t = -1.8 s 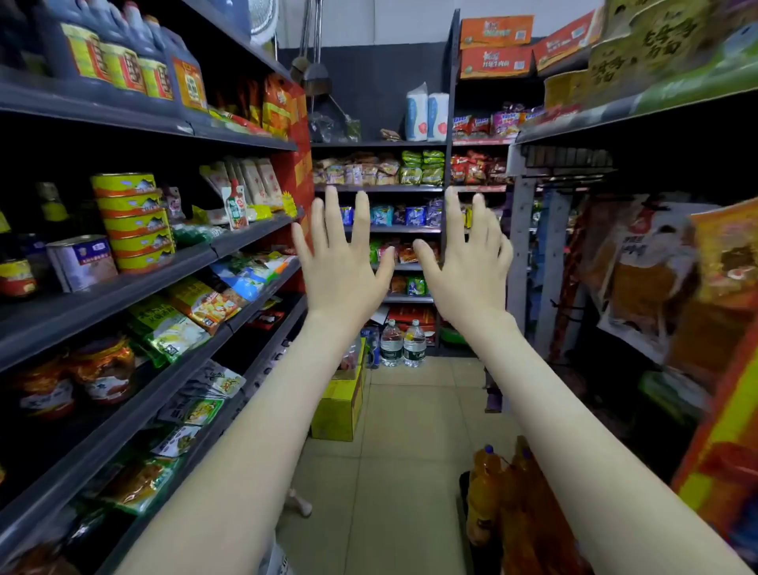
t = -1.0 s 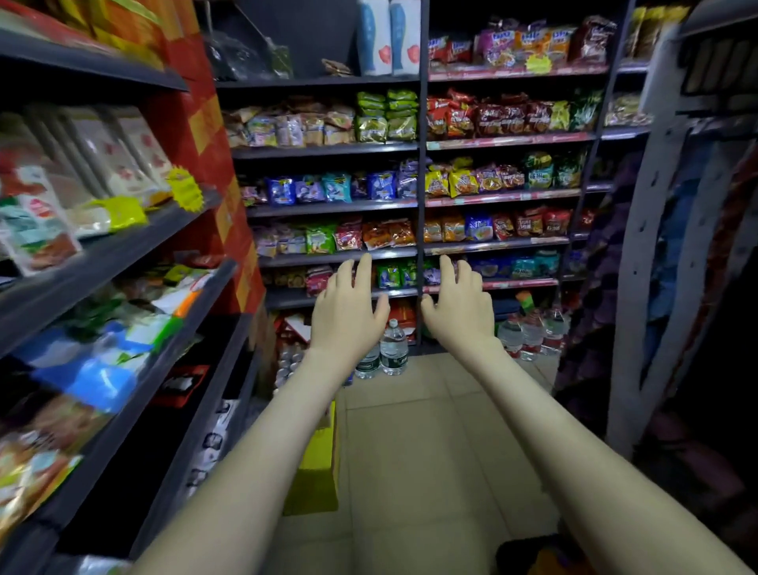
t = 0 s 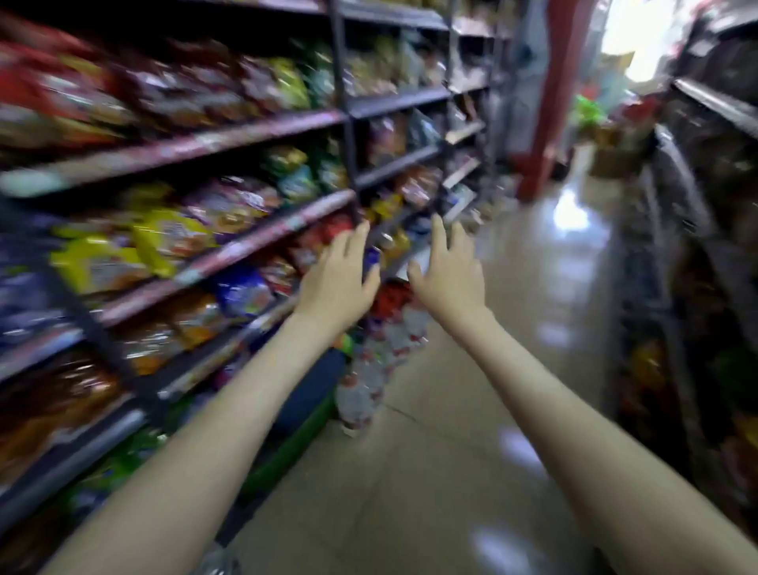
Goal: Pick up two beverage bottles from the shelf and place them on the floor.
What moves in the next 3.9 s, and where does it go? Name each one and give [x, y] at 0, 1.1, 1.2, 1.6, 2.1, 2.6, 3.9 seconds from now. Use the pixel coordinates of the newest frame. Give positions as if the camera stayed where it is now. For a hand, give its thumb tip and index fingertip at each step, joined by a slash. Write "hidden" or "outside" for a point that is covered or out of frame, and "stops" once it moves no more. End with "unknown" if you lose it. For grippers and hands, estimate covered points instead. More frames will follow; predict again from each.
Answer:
left hand: [374, 266]/[357, 229] [558, 175]/[562, 168] [576, 173]/[581, 165] [630, 159]/[640, 149] [629, 124]/[636, 115] [645, 114]/[651, 107] [691, 122]/[702, 114]
right hand: [416, 263]/[440, 217] [575, 177]/[594, 162] [590, 176]/[612, 162] [642, 161]/[661, 147] [638, 123]/[652, 108] [657, 108]/[668, 93] [693, 123]/[706, 109]

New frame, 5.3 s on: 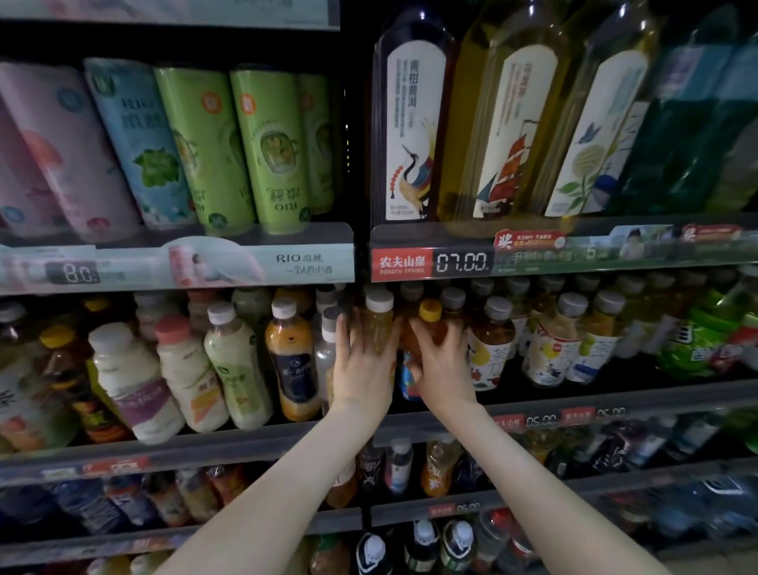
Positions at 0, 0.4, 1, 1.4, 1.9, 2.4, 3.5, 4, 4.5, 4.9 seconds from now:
yellow drink bottle with white cap: [379, 332] [387, 341] [412, 369] [458, 392] outside outside outside stops
orange drink bottle with yellow cap and blue label: [419, 350] [434, 350] [464, 355] [523, 399] outside outside outside stops
tea bottle with white fruit-print label: [618, 148] [618, 148] [618, 148] [618, 148] [618, 148] [618, 148] [618, 148] [618, 148] [618, 148] [667, 127]
left hand: [382, 365]/[393, 308] [378, 369]/[396, 330] [410, 400]/[413, 347] [471, 404]/[444, 346] outside outside [549, 397]/[526, 350] [626, 194]/[636, 107] [626, 118]/[626, 27] [625, 116]/[629, 21]
right hand: [417, 372]/[416, 322] [430, 360]/[430, 314] [455, 375]/[463, 305] [511, 433]/[526, 349] outside outside [540, 411]/[540, 359] [681, 202]/[723, 135] [613, 100]/outside [704, 49]/[706, 18]

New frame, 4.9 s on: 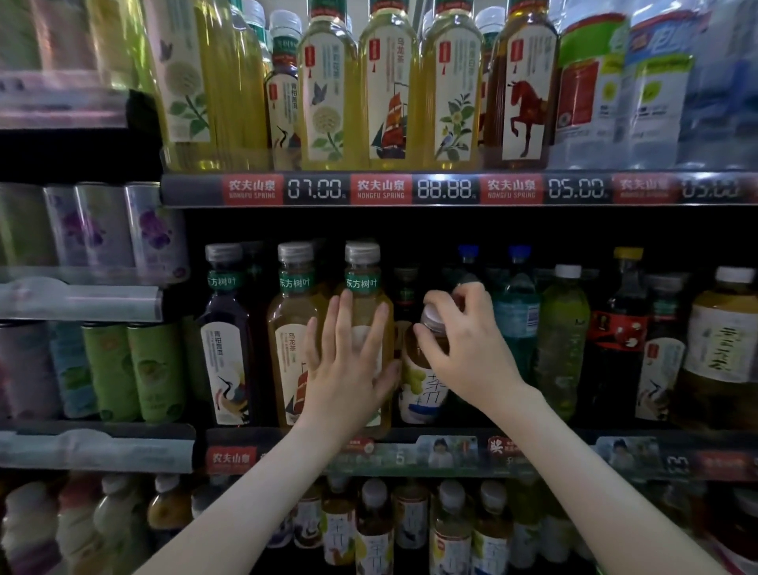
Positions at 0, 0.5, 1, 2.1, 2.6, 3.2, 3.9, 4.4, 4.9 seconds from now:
tea bottle with white fruit-print label: [425, 368] [446, 370] [507, 565] outside outside stops
green soda bottle with blue cap: [467, 285] [467, 285] [467, 285] [467, 285] [467, 285] [467, 285] [467, 285] [467, 285] [481, 337]
green soda bottle with blue cap: [516, 322] [516, 322] [516, 322] [516, 322] [516, 322] [516, 322] [516, 322] [516, 322] [537, 341]
left hand: [391, 358]/[373, 303] [436, 417]/[412, 348] outside/[497, 517] outside outside outside/[511, 551] [537, 353]/[523, 295] [493, 321]/[495, 259] [505, 279]/[483, 251]
right hand: [418, 325]/[429, 301] [447, 332]/[472, 323] [484, 471]/[502, 477] outside outside outside/[541, 536] [646, 379]/[675, 306] [501, 301]/[536, 234] [532, 278]/[547, 266]

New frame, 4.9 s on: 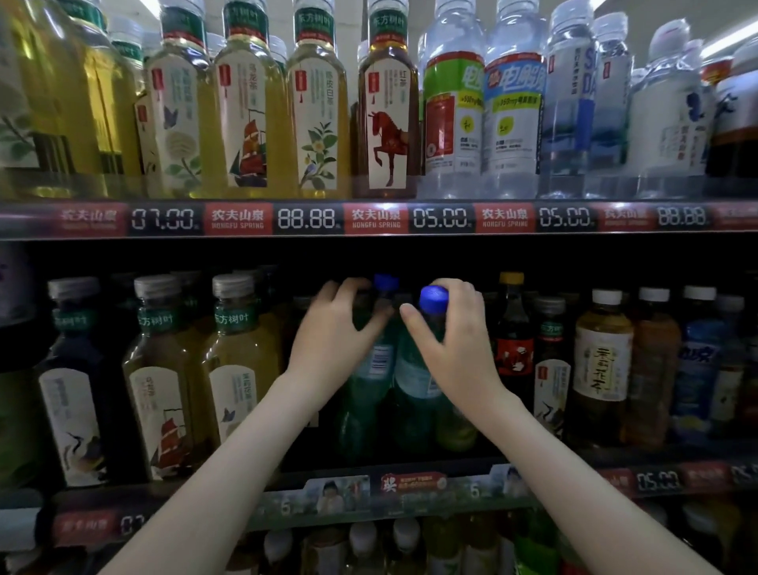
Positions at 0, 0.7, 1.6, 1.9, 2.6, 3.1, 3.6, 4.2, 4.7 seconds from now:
green soda bottle with blue cap: [370, 368] [415, 349] outside outside outside stops
green soda bottle with blue cap: [420, 370] [532, 418] outside outside outside outside stops
lime-green drink bottle with white cap: [457, 415] [457, 415] [457, 415] [457, 415] [457, 415] [457, 415] [457, 415] [485, 384] [474, 405]
cola bottle with yellow cap and red label: [513, 356] [513, 356] [513, 356] [513, 356] [513, 356] [513, 356] [513, 356] [512, 359] [522, 371]
left hand: [388, 307]/[369, 278] [443, 293]/[423, 277] outside outside outside outside [460, 433]/[444, 379] [494, 346]/[470, 282] [467, 380]/[427, 328]
right hand: [405, 307]/[426, 293] [509, 313]/[523, 314] outside outside outside outside [490, 432]/[482, 380] [506, 357]/[529, 292] [516, 309]/[516, 297]

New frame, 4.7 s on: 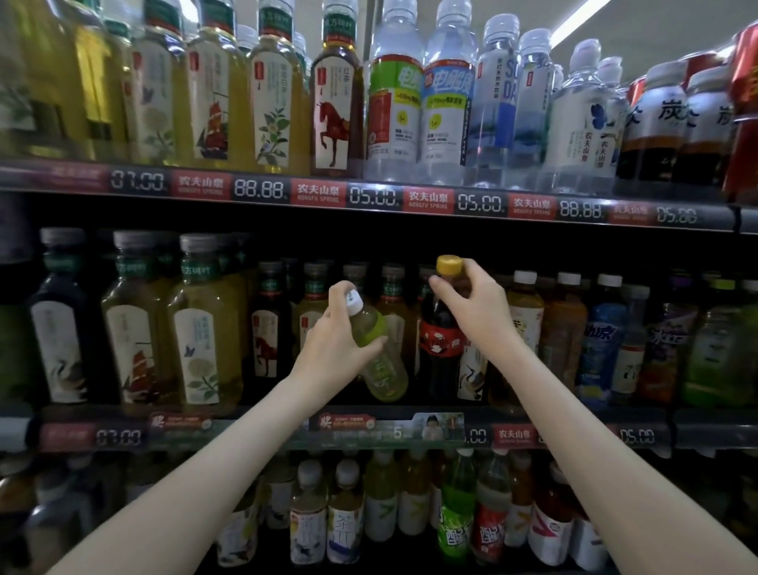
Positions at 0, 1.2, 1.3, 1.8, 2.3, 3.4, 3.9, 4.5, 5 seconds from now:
lime-green drink bottle with white cap: [375, 346] outside outside outside outside hidden hidden hidden hidden
cola bottle with yellow cap and red label: [442, 334] outside outside outside outside hidden hidden hidden hidden
left hand: [386, 334]/[356, 289] outside outside outside outside outside/[399, 558] [306, 507]/[322, 460] [292, 502]/[306, 472] [310, 513]/[306, 484]
right hand: [433, 278]/[437, 269] outside outside outside outside outside/[433, 556] [382, 537]/[384, 478] [350, 503]/[342, 459] [365, 508]/[363, 468]

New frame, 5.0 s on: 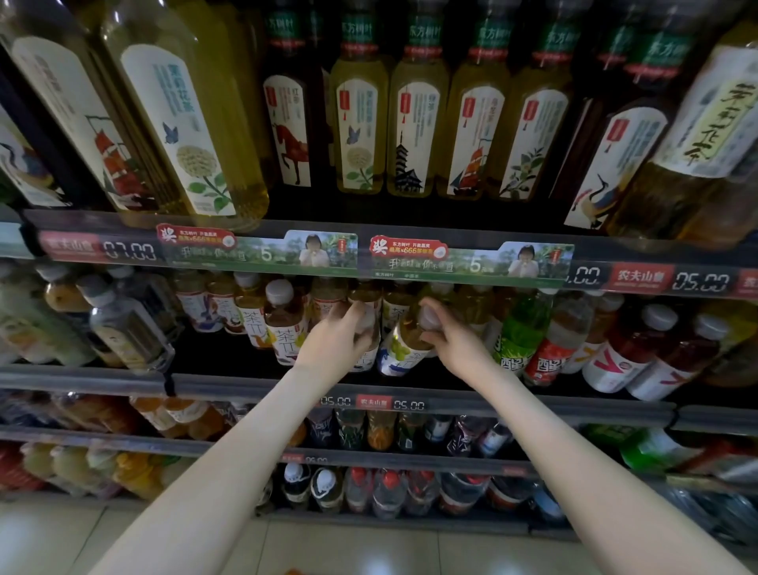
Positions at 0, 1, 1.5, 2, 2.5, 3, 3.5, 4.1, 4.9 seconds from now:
tea bottle with white and blue fruit-print label: [407, 341] [394, 331] stops
bright green soda bottle with white cap: [522, 334] [522, 334] [514, 340] [629, 393] [712, 429] [632, 530] outside outside outside
clear soda bottle with red label: [558, 341] [558, 341] [558, 341] [558, 341] [608, 344] [692, 490] outside outside outside
left hand: [364, 332]/[358, 305] [373, 328]/[368, 291] [434, 371]/[433, 330] [551, 359]/[556, 313] [622, 328]/[595, 310] [699, 502]/[697, 473] outside outside [734, 470]/[720, 432]
right hand: [421, 333]/[420, 294] [465, 341]/[472, 293] [495, 309]/[529, 294] [611, 348]/[616, 344] [666, 393]/[675, 392] [624, 513]/[630, 508] outside outside [735, 463]/[718, 429]

